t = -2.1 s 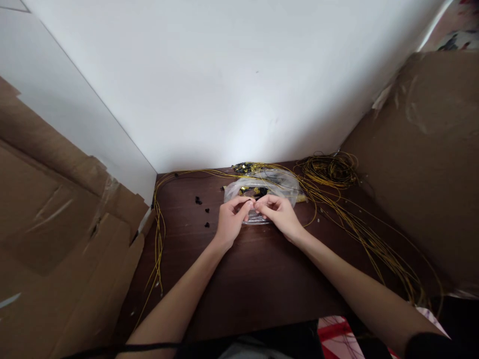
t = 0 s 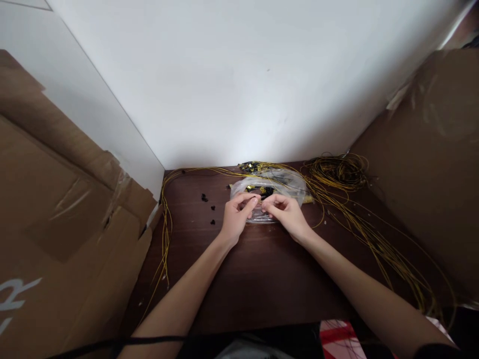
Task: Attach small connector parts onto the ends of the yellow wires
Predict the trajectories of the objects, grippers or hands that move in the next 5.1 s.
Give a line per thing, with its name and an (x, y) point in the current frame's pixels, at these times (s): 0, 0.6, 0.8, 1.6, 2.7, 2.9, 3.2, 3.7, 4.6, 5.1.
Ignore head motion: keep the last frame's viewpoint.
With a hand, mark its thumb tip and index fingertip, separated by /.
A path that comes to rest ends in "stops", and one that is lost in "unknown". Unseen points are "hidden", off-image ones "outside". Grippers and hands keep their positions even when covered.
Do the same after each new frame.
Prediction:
left hand: (259, 200)/(261, 198) (258, 202)/(258, 197) (258, 202)/(258, 199) (258, 201)/(256, 205) (264, 207)/(262, 210) (264, 208)/(263, 211) (263, 208)/(262, 209) (264, 207)/(263, 207) (262, 209)/(267, 205) (263, 209)/(269, 207)

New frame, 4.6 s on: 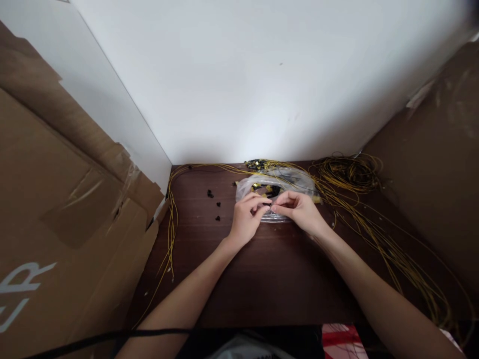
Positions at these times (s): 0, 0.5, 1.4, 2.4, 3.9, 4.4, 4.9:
left hand: (268, 207)/(274, 203) (269, 207)/(276, 205) (269, 206)/(274, 204) (268, 203)/(271, 199) (266, 201)/(264, 197) (268, 204)/(266, 201) (265, 204)/(266, 201)

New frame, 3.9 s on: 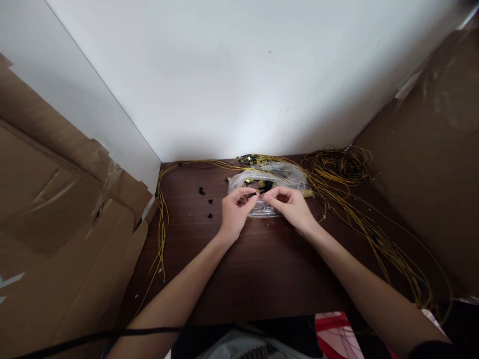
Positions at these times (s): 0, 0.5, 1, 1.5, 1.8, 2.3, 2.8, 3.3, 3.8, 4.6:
left hand: (258, 197)/(256, 193) (260, 200)/(258, 197) (257, 200)/(257, 197) (258, 200)/(259, 196) (258, 199)/(256, 195) (260, 201)/(262, 195) stops

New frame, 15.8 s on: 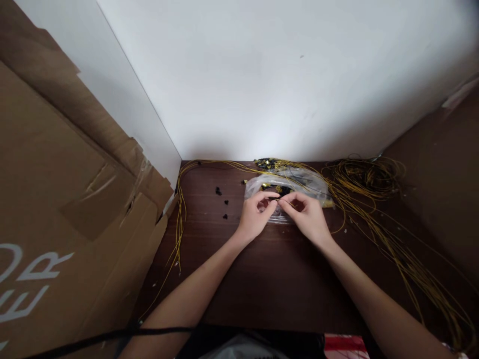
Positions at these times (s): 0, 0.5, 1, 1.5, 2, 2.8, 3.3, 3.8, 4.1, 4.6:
left hand: (276, 203)/(280, 197) (275, 205)/(281, 198) (277, 205)/(284, 200) (276, 206)/(285, 201) (274, 204)/(280, 199) (275, 203)/(280, 198) (277, 206)/(284, 202) (278, 208)/(287, 205) (276, 208)/(284, 204) (276, 206)/(283, 201)

